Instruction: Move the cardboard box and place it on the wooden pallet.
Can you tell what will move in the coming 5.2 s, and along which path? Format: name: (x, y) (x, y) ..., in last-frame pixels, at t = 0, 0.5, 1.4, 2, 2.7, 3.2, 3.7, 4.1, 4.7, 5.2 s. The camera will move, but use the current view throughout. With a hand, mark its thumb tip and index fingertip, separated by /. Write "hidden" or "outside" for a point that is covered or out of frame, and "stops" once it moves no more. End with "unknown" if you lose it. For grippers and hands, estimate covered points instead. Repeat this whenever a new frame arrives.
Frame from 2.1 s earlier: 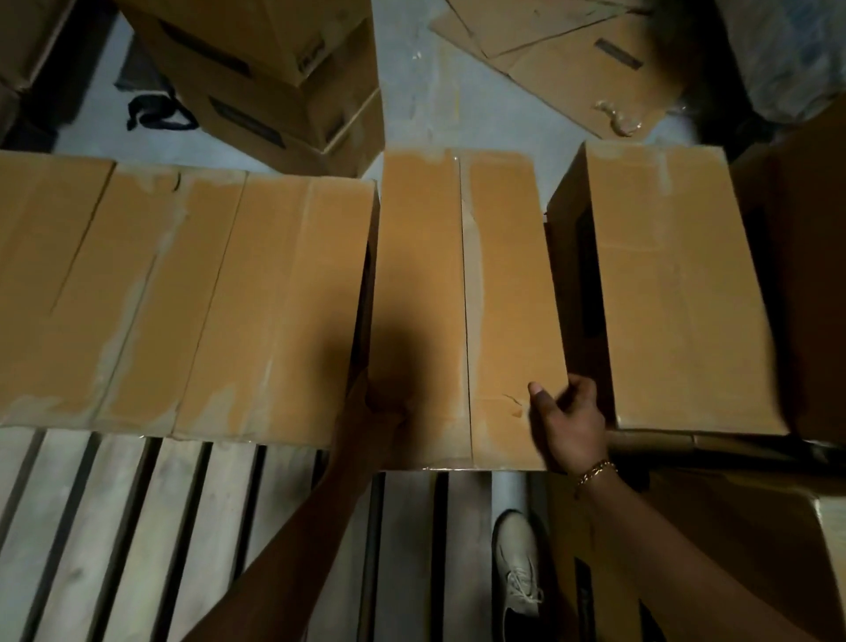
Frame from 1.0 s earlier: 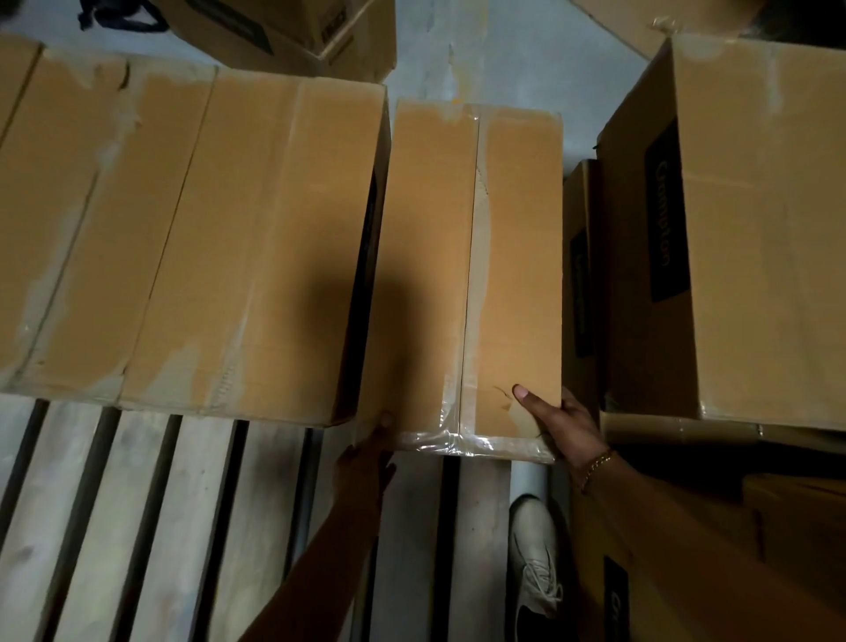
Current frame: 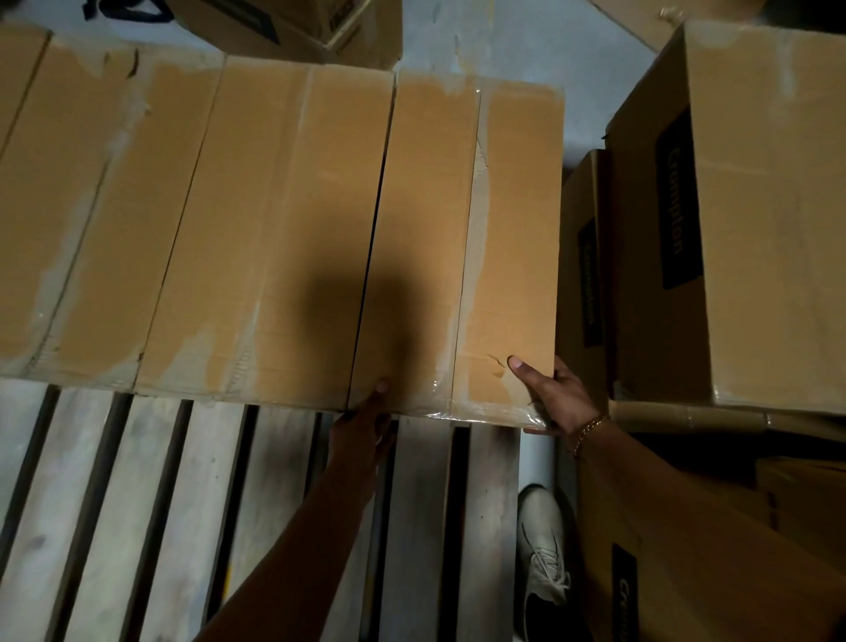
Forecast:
left hand: (392, 389)/(386, 388) (376, 401)/(347, 405) outside unknown
right hand: (512, 361)/(523, 353) (516, 369)/(554, 360) unknown

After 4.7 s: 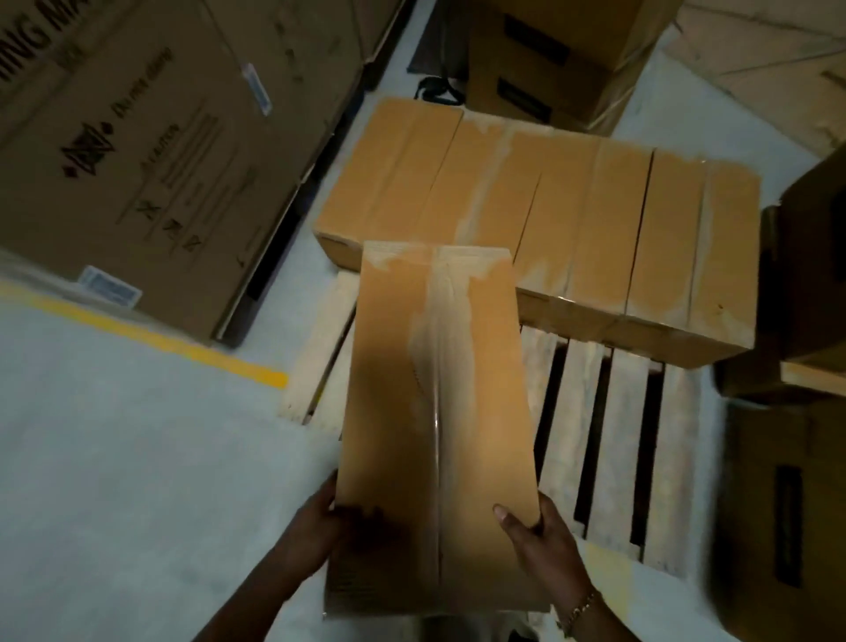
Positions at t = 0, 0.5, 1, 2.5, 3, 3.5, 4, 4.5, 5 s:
cardboard box with wide torn patch: (436, 424) (298, 379) (304, 353) (314, 342) (316, 343) (318, 346) (318, 344) stops
left hand: (377, 505)/(361, 464) (235, 436)/(244, 407) (238, 401)/(249, 376) (253, 376)/(257, 362) stops
right hand: (493, 503)/(512, 487) (319, 446)/(356, 438) (309, 422)/(335, 422) (312, 407)/(343, 401) (313, 407)/(342, 400) (314, 411)/(344, 403) (314, 407)/(343, 399) stops

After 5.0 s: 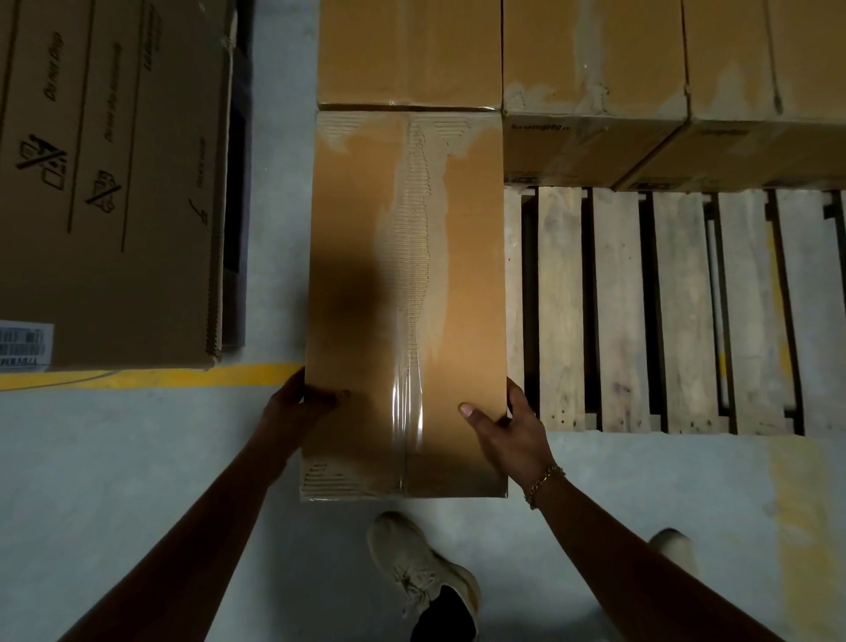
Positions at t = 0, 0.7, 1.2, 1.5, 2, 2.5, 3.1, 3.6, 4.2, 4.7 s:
left hand: (340, 391)/(329, 367) (453, 383)/(372, 330) outside outside outside outside outside outside outside unknown
right hand: (464, 407)/(492, 376) (608, 388)/(632, 353) outside outside outside outside outside outside outside outside

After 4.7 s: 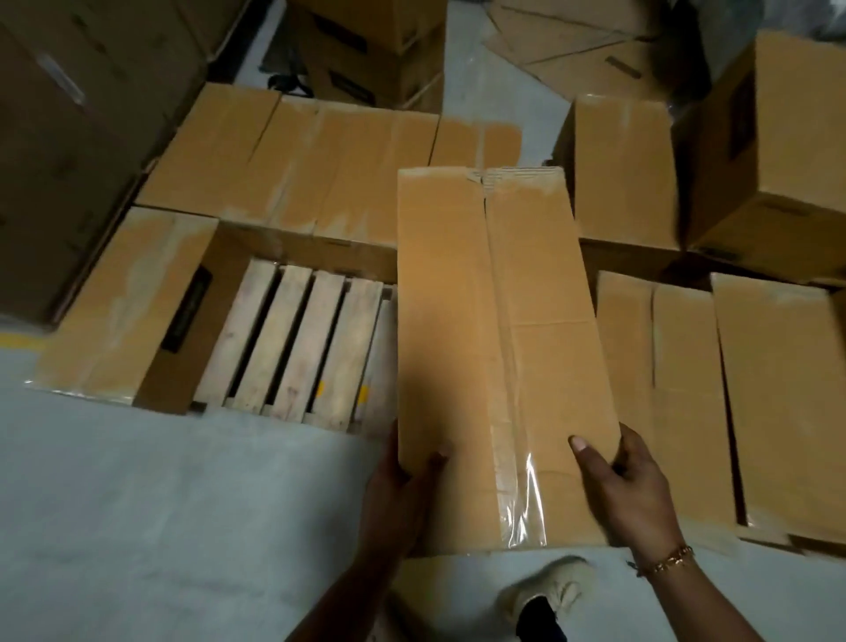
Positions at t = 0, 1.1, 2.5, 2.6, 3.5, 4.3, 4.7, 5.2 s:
taped brown cardboard box: (502, 357) (292, 364) (286, 358) (280, 355) (280, 334) (255, 347) stops
left hand: (448, 443)/(407, 407) (202, 391)/(203, 385) (165, 403)/(180, 431) (160, 401)/(173, 424) (153, 386)/(156, 407) (151, 383)/(128, 403) (221, 342)/(187, 337) (356, 348)/(328, 334)
right hand: (579, 443)/(593, 428) (299, 399)/(317, 390) (250, 386)/(280, 377) (251, 385)/(276, 374) (240, 369)/(268, 360) (247, 357)/(294, 349) (302, 340)/(345, 327) (444, 359)/(473, 347)

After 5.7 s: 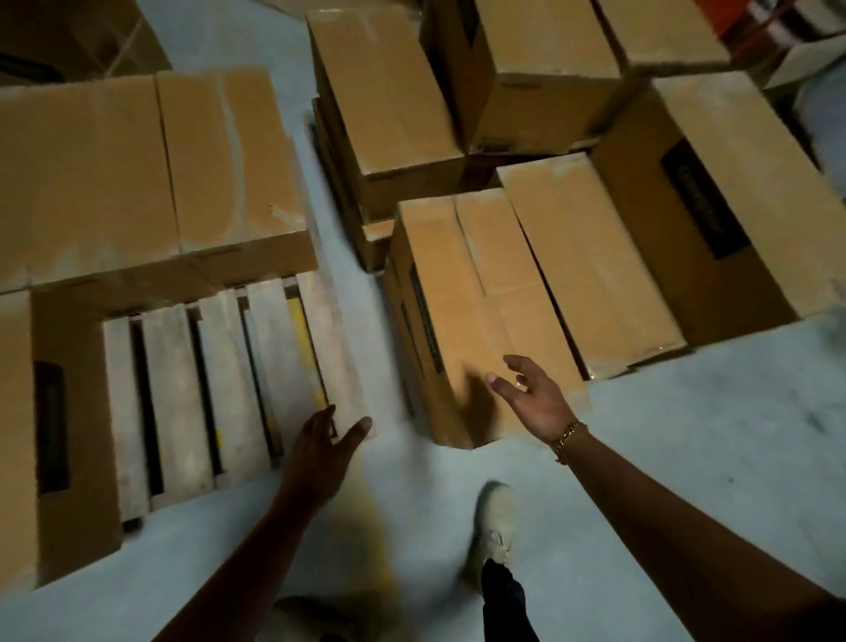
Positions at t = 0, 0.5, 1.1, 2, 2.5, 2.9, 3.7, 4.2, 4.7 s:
taped brown cardboard box: (489, 311) (462, 311) (455, 310) (389, 338) (247, 410) (223, 421) (200, 414) (204, 411) (191, 398)
left hand: (367, 421)/(335, 406) (505, 369)/(467, 377) (480, 382)/(459, 394) (405, 455)/(372, 448) (191, 576)/(177, 561) (146, 560)/(137, 555) (74, 564)/(75, 563) (51, 580)/(87, 592) (69, 558)/(86, 553)
right hand: (489, 377)/(501, 360) (572, 372)/(577, 360) (549, 366)/(553, 365) (480, 404)/(480, 385) (305, 481)/(309, 458) (261, 477)/(276, 451) (204, 502)/(225, 479) (182, 498)/(213, 486) (190, 477)/(204, 470)

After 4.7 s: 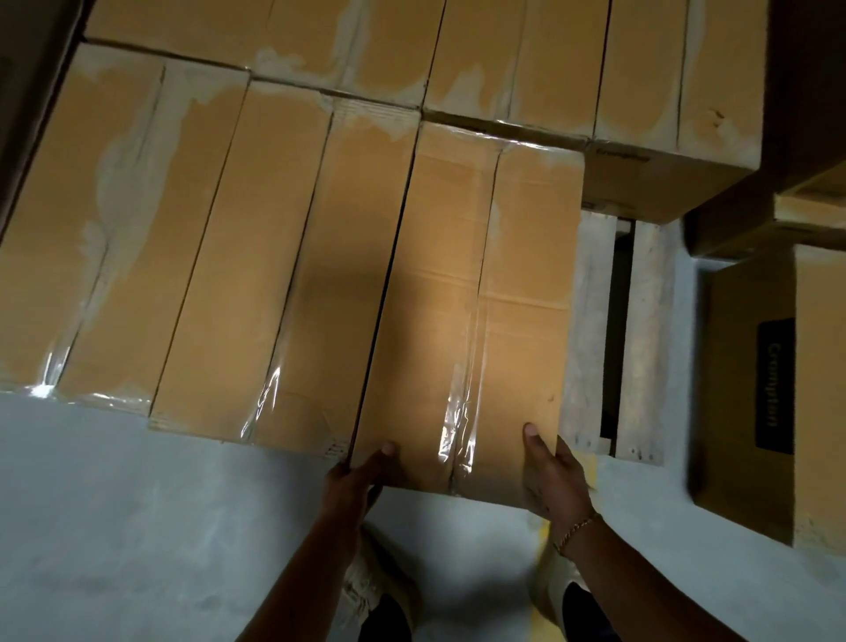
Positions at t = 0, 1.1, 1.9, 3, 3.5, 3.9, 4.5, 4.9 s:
taped brown cardboard box: (469, 311) (434, 312) stops
left hand: (393, 454)/(389, 449) (429, 419)/(337, 421) outside outside outside outside outside outside
right hand: (529, 428)/(530, 423) (656, 436)/(664, 431) outside outside outside outside outside outside

